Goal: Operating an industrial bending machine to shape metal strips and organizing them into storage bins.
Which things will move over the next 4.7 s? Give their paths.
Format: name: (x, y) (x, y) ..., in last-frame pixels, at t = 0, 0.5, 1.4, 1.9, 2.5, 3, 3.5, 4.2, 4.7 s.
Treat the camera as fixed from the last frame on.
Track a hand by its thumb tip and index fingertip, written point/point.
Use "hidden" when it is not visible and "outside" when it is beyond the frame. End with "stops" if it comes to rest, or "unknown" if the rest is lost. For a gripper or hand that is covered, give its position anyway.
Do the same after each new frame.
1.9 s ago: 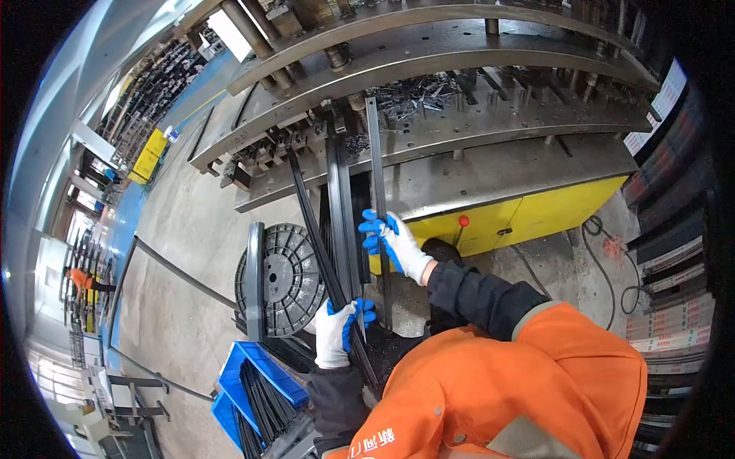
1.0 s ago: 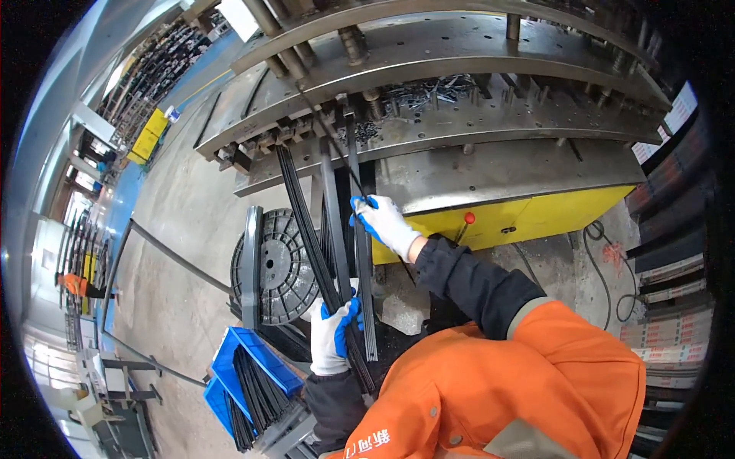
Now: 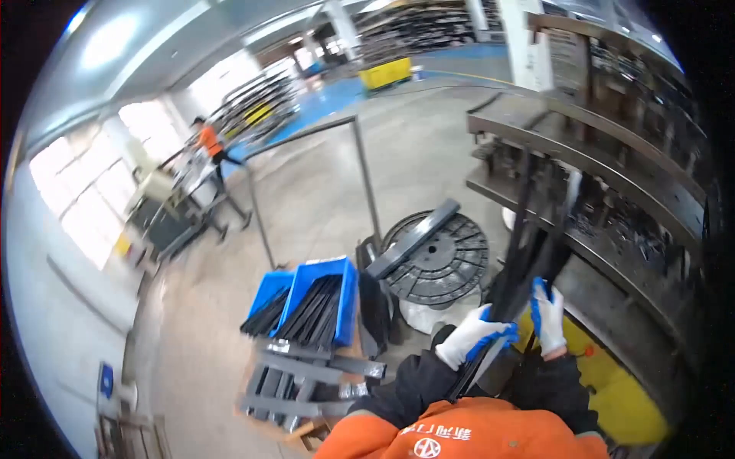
bunch of long black metal strips: (505, 287) (482, 286) (443, 286) (443, 292) (452, 277) (475, 288) (458, 303) (445, 308) (444, 305)
bunch of long black metal strips: (547, 275) (547, 279) (557, 264) (552, 266) (495, 269) (501, 273) (547, 291) (561, 298) (572, 301)
left hand: (505, 323)/(507, 316) (488, 327)/(490, 325) (460, 330)/(463, 325) (456, 329)/(465, 330) (468, 327)/(474, 325) (493, 343)/(492, 336) (464, 324)/(475, 319) (449, 322)/(459, 324) (457, 337)/(462, 328)
right hand: (532, 286)/(530, 282) (537, 287)/(532, 285) (549, 278)/(546, 275) (541, 285)/(537, 278) (485, 300)/(487, 295) (495, 291)/(506, 275) (550, 275)/(544, 278) (561, 287)/(556, 289) (569, 297)/(565, 299)

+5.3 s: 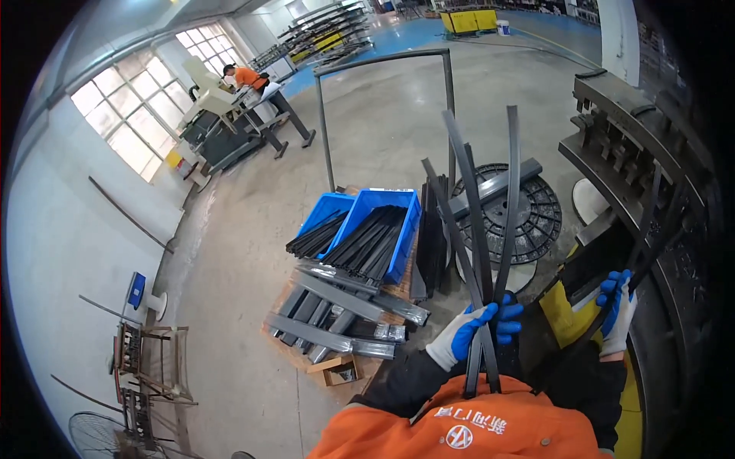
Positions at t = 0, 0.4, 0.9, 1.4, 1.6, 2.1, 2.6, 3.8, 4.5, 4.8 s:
bunch of long black metal strips: (482, 270) (459, 265) (467, 286) (480, 284) (480, 289) (485, 293) (487, 294) (497, 302) (490, 281) (494, 278)
bunch of long black metal strips: (630, 279) (654, 272) (610, 327) (617, 331) (611, 333) (610, 336) (610, 338) (618, 353) (640, 325) (645, 323)
left hand: (493, 309)/(503, 301) (467, 294)/(474, 288) (466, 317)/(471, 313) (478, 316)/(481, 321) (477, 319)/(480, 325) (482, 324)/(485, 328) (483, 327)/(484, 329) (485, 331)/(489, 331) (475, 324)/(479, 323) (480, 318)/(486, 321)
right hand: (625, 278)/(616, 274) (649, 272)/(641, 269) (603, 342)/(598, 345) (609, 349)/(602, 353) (605, 350)/(599, 354) (604, 355)/(597, 359) (602, 358)/(597, 359) (610, 360)/(604, 359) (638, 321)/(629, 323) (646, 317)/(636, 318)

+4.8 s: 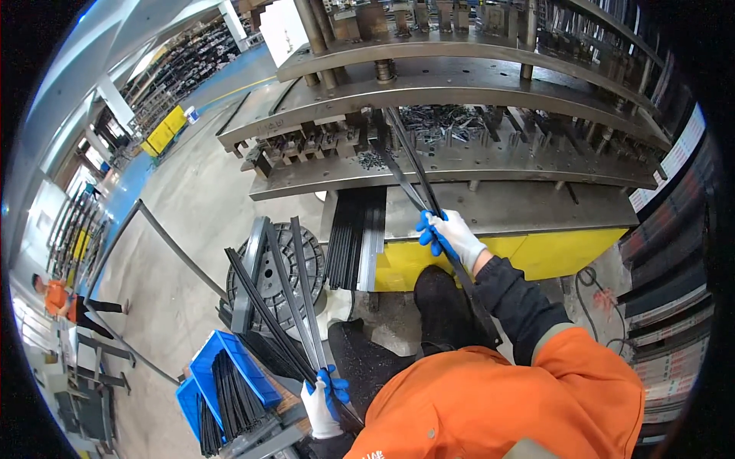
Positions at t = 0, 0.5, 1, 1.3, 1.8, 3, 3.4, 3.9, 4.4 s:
bunch of long black metal strips: (294, 344) (284, 340) (282, 346) (288, 335) (306, 322) (338, 277) (314, 284) (332, 276) (351, 271)
bunch of long black metal strips: (434, 218) (408, 230) (378, 214) (375, 210) (425, 160) (369, 207) (378, 192) (408, 195) (400, 214)
left hand: (319, 375)/(327, 371) (307, 373)/(313, 369) (310, 379)/(316, 373) (320, 368)/(322, 361) (326, 342)/(327, 334) (354, 277)/(357, 275) (331, 309)/(336, 303) (349, 297)/(353, 291) (370, 286)/(375, 280)
right hand: (428, 215)/(423, 226) (400, 222)/(396, 224) (370, 212)/(367, 215) (369, 206)/(364, 211) (407, 183)/(388, 169) (362, 215)/(374, 229) (367, 198)/(373, 213) (399, 205)/(390, 198) (399, 216)/(403, 220)

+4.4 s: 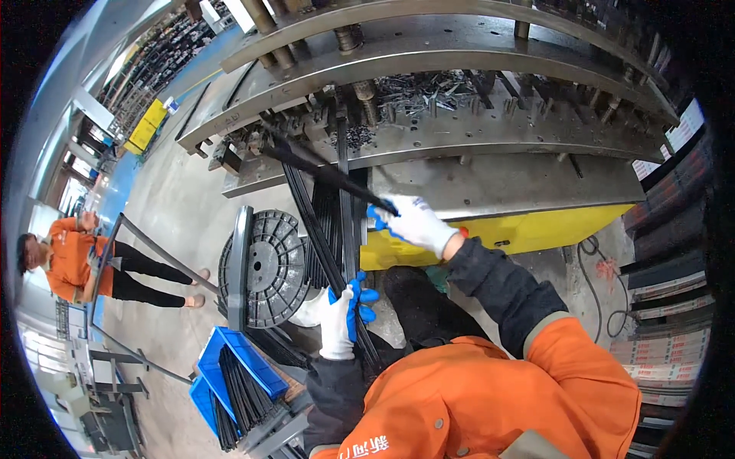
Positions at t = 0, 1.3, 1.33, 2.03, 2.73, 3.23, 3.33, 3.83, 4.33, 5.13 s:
bunch of long black metal strips: (331, 270) (297, 336) (295, 337) (297, 319) (301, 319) (278, 319) (281, 315) (292, 320) (302, 329) (305, 331)
bunch of long black metal strips: (379, 203) (369, 179) (366, 177) (380, 173) (512, 47) (460, 69) (460, 71) (436, 84) (426, 94) (452, 85)
left hand: (352, 285)/(358, 275) (317, 361)/(322, 351) (317, 363)/(322, 353) (321, 357)/(320, 348) (322, 353)/(323, 344) (311, 358)/(313, 347) (310, 354)/(312, 343) (317, 351)/(320, 341) (326, 359)/(326, 351) (328, 370)/(328, 364)
right hand: (377, 207)/(383, 209) (348, 180)/(349, 189) (349, 179)/(349, 188) (362, 190)/(344, 191) (501, 37)/(477, 24) (447, 76)/(445, 61) (445, 76)/(437, 60) (415, 102)/(404, 100) (376, 106)/(367, 96) (435, 88)/(430, 80)

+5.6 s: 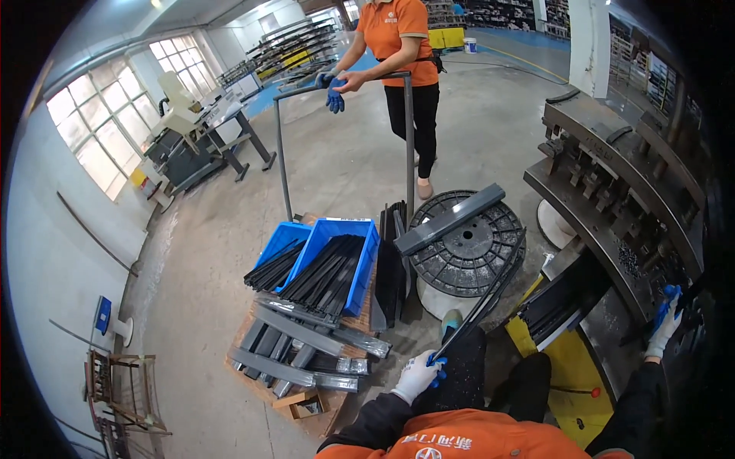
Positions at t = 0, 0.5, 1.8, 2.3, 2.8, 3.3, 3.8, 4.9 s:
bunch of long black metal strips: (469, 321) (475, 324) (467, 339) (421, 294) (441, 289) (498, 336) (498, 333) (494, 308)
bunch of long black metal strips: (682, 301) (686, 301) (681, 300) (683, 319) (685, 322) (687, 323) (690, 324) (677, 303)
left hand: (437, 365)/(440, 361) (442, 365)/(443, 359) (433, 379)/(435, 378) (421, 335)/(425, 333) (439, 335)/(443, 334) (447, 374)/(447, 374) (452, 368)/(452, 373) (471, 356)/(473, 355)
right hand: (679, 299)/(680, 289) (676, 303)/(676, 293) (671, 303)/(669, 291) (668, 318)/(668, 308) (671, 315)/(670, 305) (674, 306)/(672, 295) (678, 298)/(675, 285) (662, 313)/(661, 300)

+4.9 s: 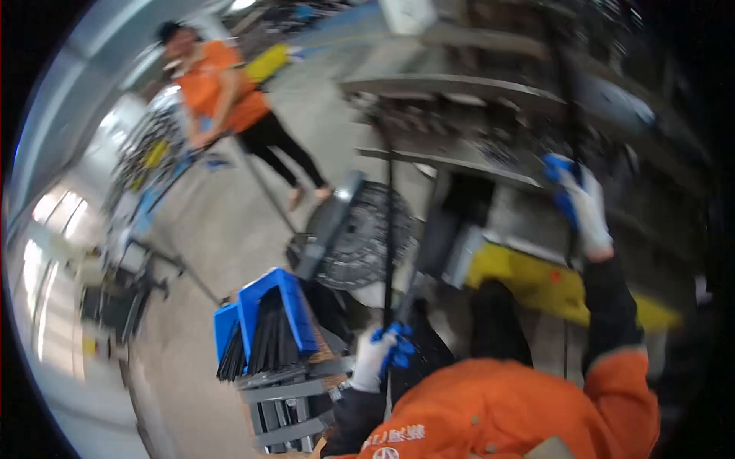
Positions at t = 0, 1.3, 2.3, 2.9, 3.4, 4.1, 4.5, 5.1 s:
bunch of long black metal strips: (390, 281) (437, 262) (430, 276) (441, 236) (466, 231) (449, 283) (455, 274) (420, 272)
bunch of long black metal strips: (574, 155) (494, 187) (496, 194) (532, 162) (480, 225) (478, 226) (482, 218) (495, 196)
left hand: (397, 332)/(402, 328) (430, 293)/(444, 297) (429, 282)/(442, 288) (433, 288)/(439, 279) (456, 303)/(448, 280) (453, 315)/(455, 305) (456, 312)/(459, 301) (416, 321)/(422, 312)
right hand: (561, 175)/(553, 165) (489, 200)/(488, 215) (490, 207)/(487, 209) (525, 227)/(499, 186) (476, 255)/(481, 256) (479, 240)/(485, 243) (481, 234)/(484, 240) (490, 209)/(489, 214)

